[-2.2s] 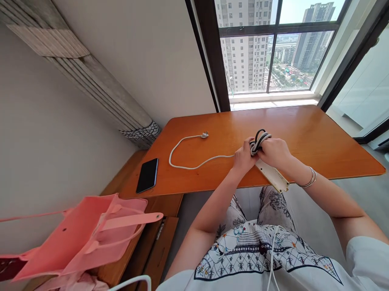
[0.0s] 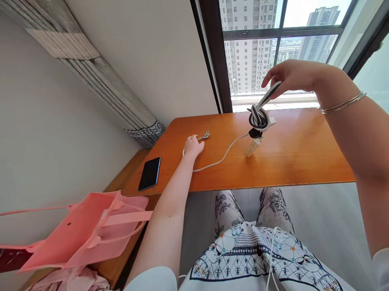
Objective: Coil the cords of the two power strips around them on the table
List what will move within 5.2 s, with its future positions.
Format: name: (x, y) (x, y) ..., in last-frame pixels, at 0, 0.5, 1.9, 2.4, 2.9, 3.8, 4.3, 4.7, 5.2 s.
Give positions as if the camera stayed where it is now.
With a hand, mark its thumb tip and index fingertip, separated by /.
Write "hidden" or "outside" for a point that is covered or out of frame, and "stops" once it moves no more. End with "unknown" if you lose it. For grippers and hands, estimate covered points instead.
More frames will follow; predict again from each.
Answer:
yellowish power strip with black cord: (253, 147) (251, 147) (257, 153) (257, 150) (255, 154) (243, 154) (227, 158) (216, 160) (194, 153)
white power strip with white cord: (267, 124) (260, 123) (271, 142) (261, 141) (260, 148) (254, 137) (237, 143) (225, 155) (200, 146)
left hand: (207, 138)/(200, 139) (199, 128)/(190, 133) (263, 130)/(266, 113) (265, 108)/(264, 102) (259, 111)/(265, 108) (254, 161)/(249, 146) (239, 154)/(231, 139) (228, 154)/(218, 142) (202, 143)/(190, 136)
right hand: (268, 99)/(264, 88) (262, 96)/(254, 90) (234, 96)/(237, 103) (236, 108)/(225, 102) (233, 110)/(232, 110) (251, 73)/(248, 98) (245, 131)/(235, 136) (226, 151)/(223, 149) (236, 156)/(235, 153)

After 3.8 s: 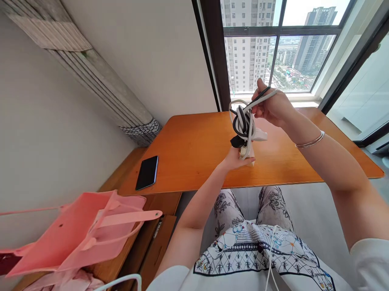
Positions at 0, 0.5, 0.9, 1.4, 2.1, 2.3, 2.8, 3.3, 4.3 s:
yellowish power strip with black cord: (246, 153) (229, 157) (216, 158) (193, 152) (183, 135) (179, 138) (177, 144) stops
white power strip with white cord: (258, 135) (240, 142) (226, 153) (200, 145) (189, 134) (188, 137) stops
left hand: (255, 159)/(250, 145) (240, 153)/(231, 138) (228, 152)/(217, 140) (201, 142)/(189, 134) (193, 145)/(180, 126) (192, 151)/(181, 130) (199, 153)/(193, 141) (235, 151)/(238, 146) (235, 153)/(238, 151)
right hand: (254, 71)/(250, 96) (246, 130)/(236, 135) (227, 150)/(223, 148) (236, 155)/(234, 152) (239, 156)/(236, 155) (238, 157)/(236, 156) (238, 157)/(236, 157) (240, 153)/(238, 153) (238, 157)/(237, 159)

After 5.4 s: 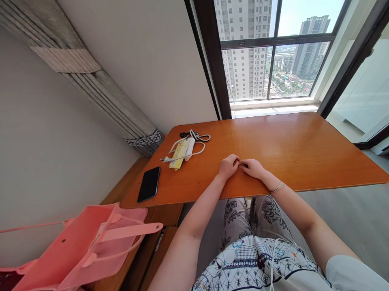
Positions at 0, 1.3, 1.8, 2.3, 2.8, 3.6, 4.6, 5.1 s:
left hand: (236, 161)/(239, 162) (236, 161)/(239, 162) (236, 162)/(239, 163) (236, 163)/(239, 164) (237, 164)/(240, 165) (237, 165)/(240, 167) (238, 166)/(242, 167) (238, 168)/(242, 169)

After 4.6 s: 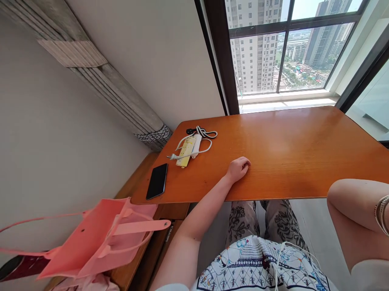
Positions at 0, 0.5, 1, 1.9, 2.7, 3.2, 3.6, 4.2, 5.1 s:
yellowish power strip with black cord: (186, 151) (186, 151) (186, 151) (188, 145) (219, 155) (225, 155) (223, 155) (216, 156) (225, 157)
white power strip with white cord: (196, 145) (196, 145) (196, 145) (196, 143) (232, 150) (240, 151) (237, 158) (236, 160) (236, 162)
left hand: (245, 165)/(249, 166) (245, 167)/(250, 169) (246, 166)/(250, 167) (200, 147)/(184, 139) (228, 151)/(223, 140) (235, 153)/(232, 141) (246, 139)/(244, 128) (248, 133)/(250, 133) (253, 138)/(252, 139)

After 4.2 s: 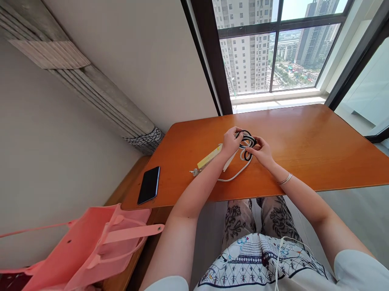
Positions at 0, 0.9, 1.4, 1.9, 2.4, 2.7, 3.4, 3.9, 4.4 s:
yellowish power strip with black cord: (210, 157) (218, 158) (205, 160) (210, 157) (211, 157) (218, 155) (215, 156) (215, 156) (214, 153)
left hand: (242, 133)/(243, 132) (246, 137)/(246, 139) (245, 130)/(243, 137) (229, 124)/(233, 132) (244, 127)/(242, 126) (269, 149)/(272, 142) (243, 144)/(253, 141) (248, 154)/(250, 141) (243, 156)/(238, 149)
right hand: (244, 150)/(250, 139) (251, 147)/(250, 143) (252, 145)/(251, 141) (248, 147)/(252, 146) (254, 140)/(254, 145) (256, 142)/(261, 144) (251, 152)/(251, 133) (279, 123)/(277, 126) (279, 131)/(279, 131)

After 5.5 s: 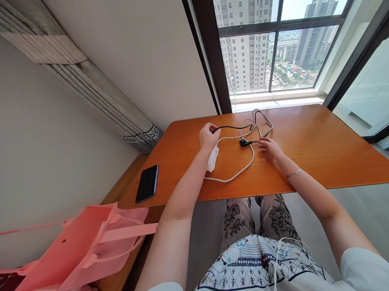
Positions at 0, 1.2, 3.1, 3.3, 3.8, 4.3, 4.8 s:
yellowish power strip with black cord: (210, 147) (240, 155) (227, 164) (223, 162) (193, 159) (200, 161) (230, 158)
left hand: (218, 129)/(216, 130) (239, 134)/(240, 136) (219, 142)/(218, 147) (208, 140)/(207, 151) (148, 150)/(154, 163) (159, 146)/(168, 161) (209, 135)/(213, 147)
right hand: (258, 142)/(260, 139) (328, 6)/outside unknown

